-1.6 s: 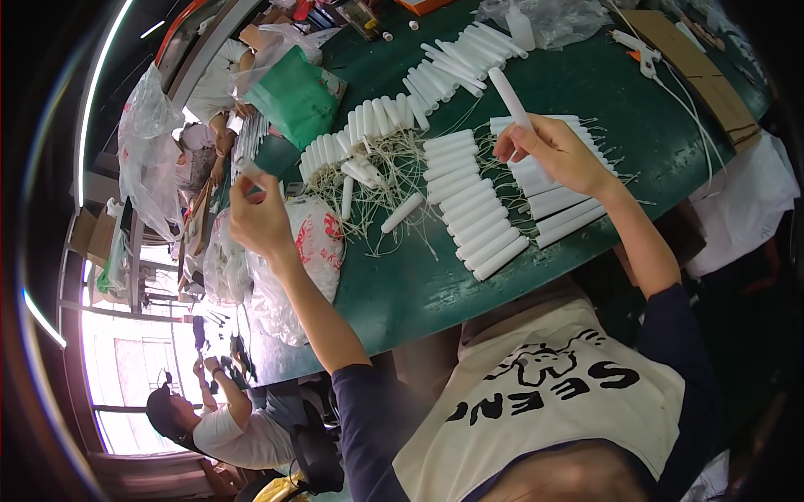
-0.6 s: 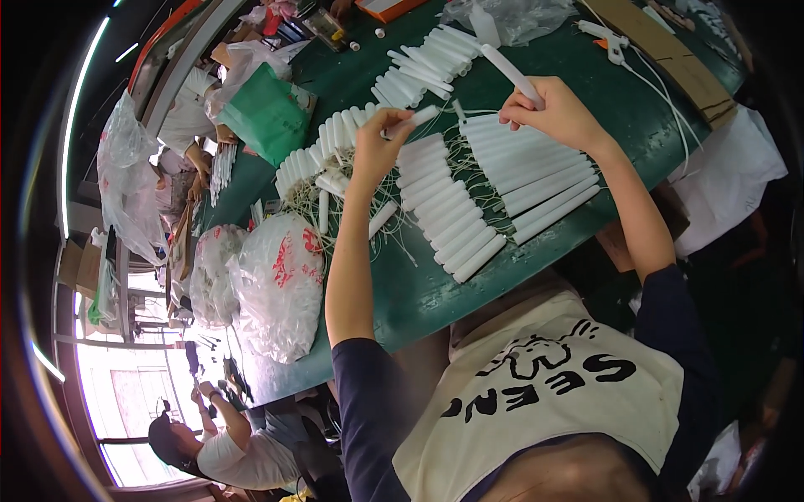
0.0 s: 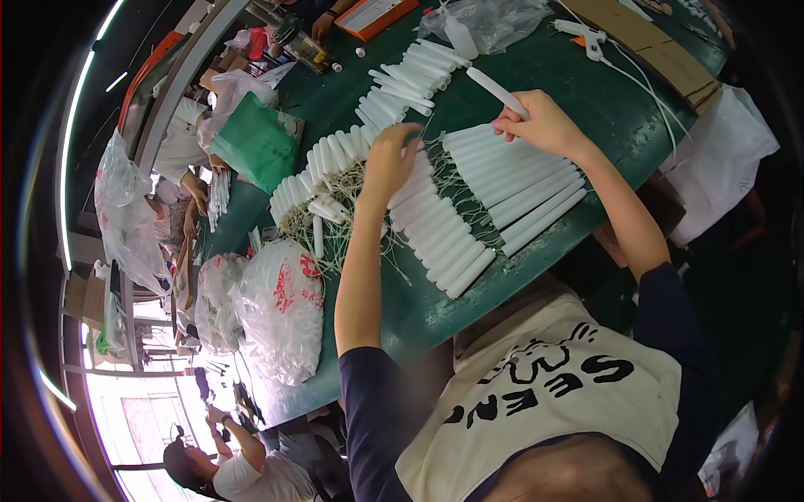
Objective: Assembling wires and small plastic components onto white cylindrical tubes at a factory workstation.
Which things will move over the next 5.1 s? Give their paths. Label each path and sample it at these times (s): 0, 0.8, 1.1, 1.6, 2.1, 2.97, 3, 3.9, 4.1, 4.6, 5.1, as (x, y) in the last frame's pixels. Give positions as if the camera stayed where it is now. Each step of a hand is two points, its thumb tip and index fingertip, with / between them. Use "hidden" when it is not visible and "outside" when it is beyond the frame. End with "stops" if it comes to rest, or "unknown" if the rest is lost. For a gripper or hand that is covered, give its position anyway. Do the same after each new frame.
long hollow white tube: (500, 94) (530, 108) (528, 96) (548, 77) (514, 98) (502, 121) (503, 120) (486, 129) (481, 127) (482, 123) (479, 131)
left hand: (421, 139)/(419, 129) (435, 109)/(436, 105) (436, 112)/(437, 108) (442, 115)/(442, 111) (472, 127)/(466, 112) (426, 144)/(437, 126) (429, 145)/(439, 128) (436, 139)/(431, 132) (434, 136)/(431, 126) stops
right hand: (497, 123)/(526, 122) (520, 115)/(547, 117) (520, 102)/(544, 112) (543, 62)/(523, 71) (510, 83)/(498, 101) (507, 127)/(503, 111) (507, 127)/(504, 112) (486, 128)/(487, 120) (483, 127)/(482, 119) (481, 122)/(480, 111) (477, 132)/(476, 122)

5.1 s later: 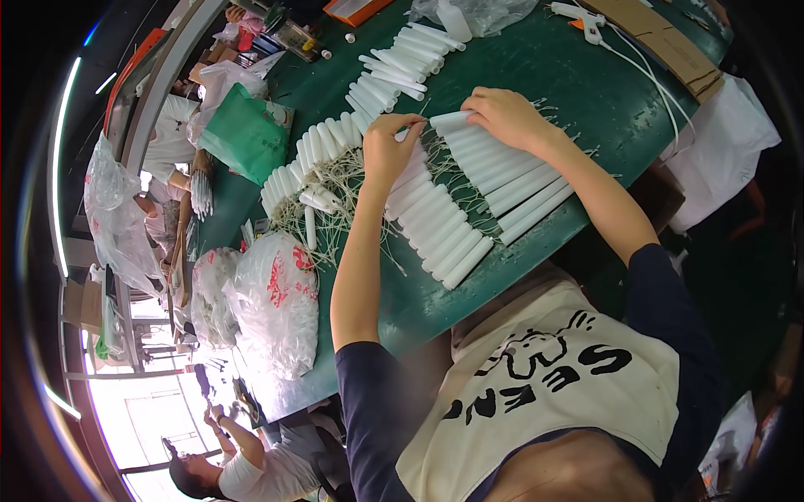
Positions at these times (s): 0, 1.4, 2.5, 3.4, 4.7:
short white tube with wire: hidden (411, 134) (403, 140) (392, 143) (392, 143)
left hand: (420, 124)/(417, 116) (407, 127)/(412, 105) (391, 139)/(395, 133) (375, 108)/(377, 97) (277, 232)/(267, 236)
right hand: (470, 117)/(469, 107) (477, 105)/(461, 98) (494, 109)/(476, 103) (485, 115)/(472, 96) (452, 156)/(450, 146)

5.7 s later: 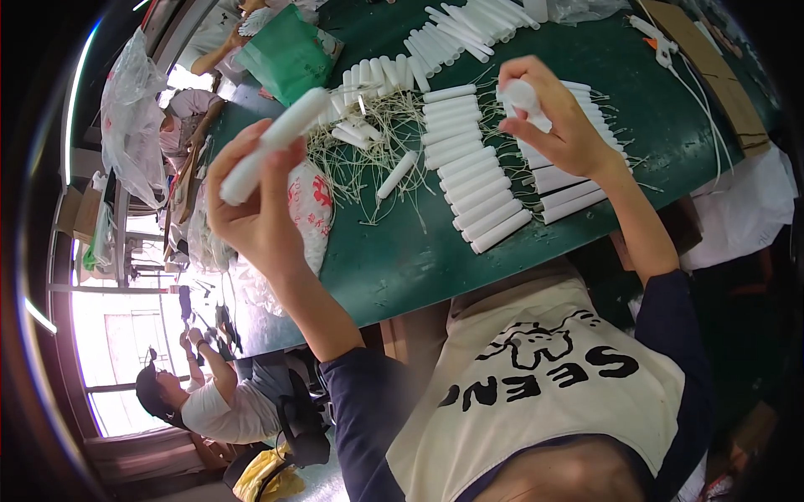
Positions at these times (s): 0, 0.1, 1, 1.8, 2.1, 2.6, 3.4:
short white tube with wire: (274, 146) (331, 126) (507, 84) (460, 82) (460, 85) (441, 85) hidden
long hollow white tube: (528, 104) (538, 120) (547, 68) (562, 60) (574, 51) (600, 49) (584, 83)
left hand: (272, 144)/(252, 135) (334, 141)/(305, 124) (512, 102)/(514, 79) (451, 82)/(452, 75) (448, 83)/(452, 73) (520, 66)/(518, 61) (509, 64)/(513, 53)
right hand: (502, 122)/(518, 107) (497, 129)/(529, 103) (544, 79)/(560, 81) (560, 76)/(570, 79) (577, 64)/(578, 67) (585, 64)/(602, 64) (582, 89)/(590, 76)

